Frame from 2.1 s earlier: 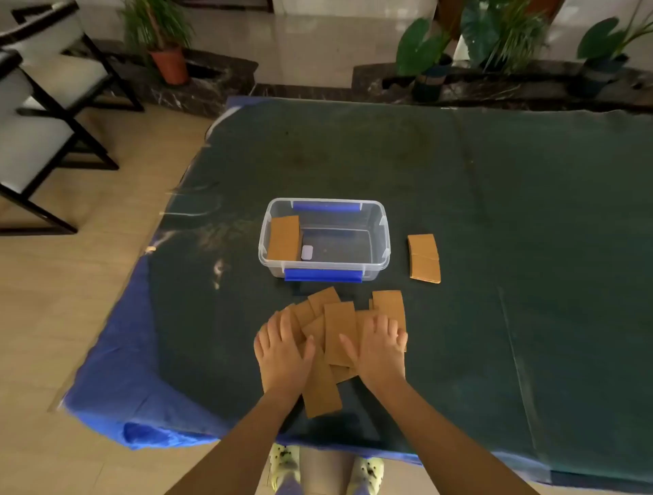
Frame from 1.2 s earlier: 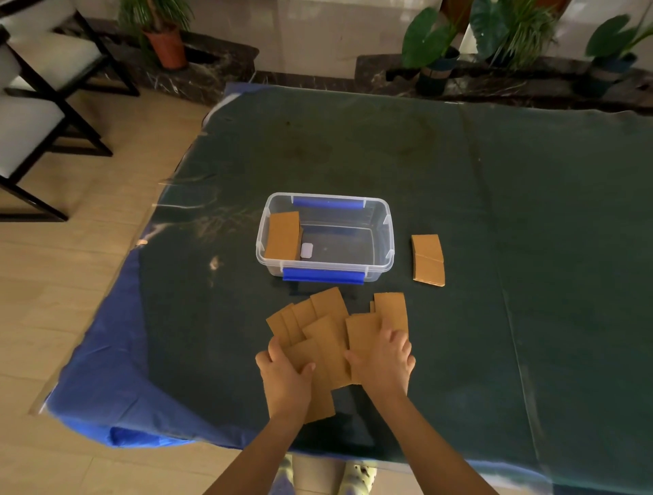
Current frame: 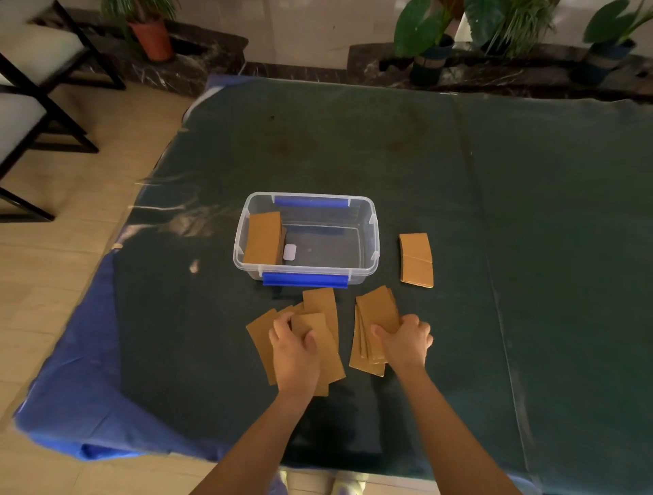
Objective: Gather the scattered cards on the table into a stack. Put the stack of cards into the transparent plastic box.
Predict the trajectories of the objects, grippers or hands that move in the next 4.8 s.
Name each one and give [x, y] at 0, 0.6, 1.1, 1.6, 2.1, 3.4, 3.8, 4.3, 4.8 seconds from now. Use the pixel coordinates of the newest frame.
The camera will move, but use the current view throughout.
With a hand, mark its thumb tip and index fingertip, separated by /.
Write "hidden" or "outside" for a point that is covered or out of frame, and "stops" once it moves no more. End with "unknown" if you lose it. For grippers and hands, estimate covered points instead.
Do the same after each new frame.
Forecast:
bunch of brown cardboard cards: [324, 337] [328, 336] [307, 336] [301, 338] [293, 337] [289, 322] [376, 288] [419, 248] [418, 253]
left hand: [311, 328]/[292, 311] [351, 316]/[329, 290] [280, 341]/[245, 328] [276, 342]/[246, 325] [262, 337]/[251, 324] [296, 331]/[274, 306] [387, 291]/[366, 262] [422, 262]/[421, 257] [420, 251]/[390, 251]
right hand: [373, 328]/[403, 320] [365, 323]/[377, 322] [324, 323]/[342, 312] [306, 328]/[333, 313] [295, 326]/[319, 309] [290, 324]/[296, 301] [388, 277]/[389, 257] [427, 234]/[427, 236] [425, 240]/[429, 242]

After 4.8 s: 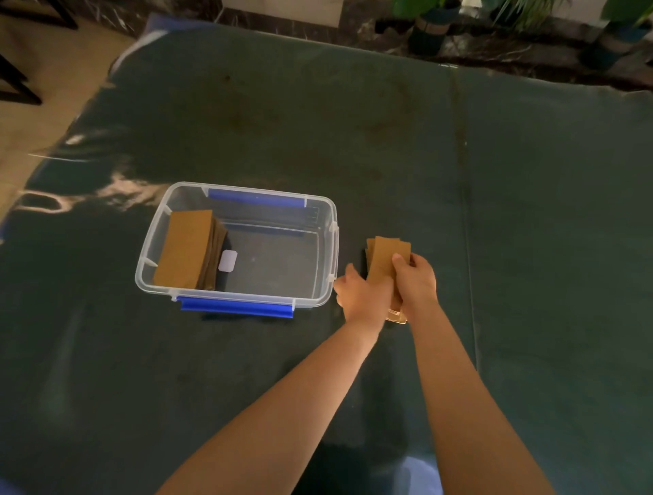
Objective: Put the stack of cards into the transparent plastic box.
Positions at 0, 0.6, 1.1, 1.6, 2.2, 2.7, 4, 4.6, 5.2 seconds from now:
bunch of brown cardboard cards: [388, 270] [382, 334] [255, 379] [239, 394] [238, 394] [244, 392] [265, 375] [263, 376] [237, 271]
left hand: [389, 272]/[355, 265] [378, 347]/[372, 325] [247, 401]/[244, 337] [240, 428]/[185, 344] [226, 437]/[201, 357] [210, 427]/[208, 377] [263, 389]/[265, 340] [260, 386]/[264, 344] [231, 263]/[233, 247]
right hand: [398, 255]/[403, 254] [387, 314]/[399, 284] [280, 386]/[274, 337] [276, 401]/[279, 345] [264, 408]/[272, 345] [278, 401]/[276, 358] [278, 388]/[271, 351] [274, 388]/[268, 350] [337, 258]/[329, 277]

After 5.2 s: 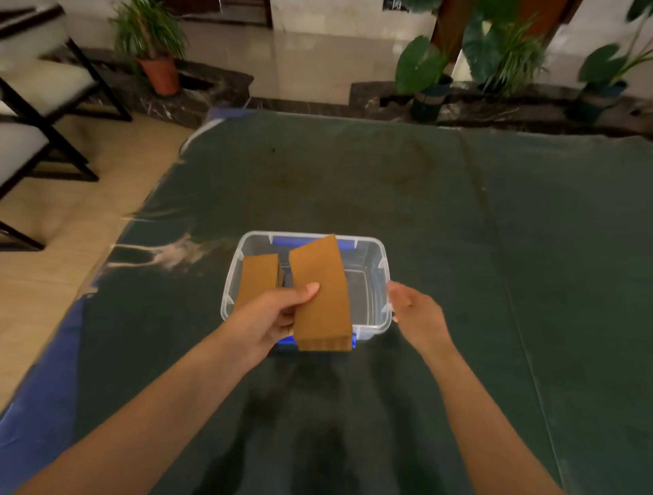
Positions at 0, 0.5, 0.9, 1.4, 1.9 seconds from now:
bunch of brown cardboard cards: [321, 293] [352, 290] [362, 292] stops
left hand: [320, 285]/[315, 275] [357, 287]/[334, 282] [366, 290]/[347, 285] [362, 286]/[347, 290] [349, 273]/[342, 291]

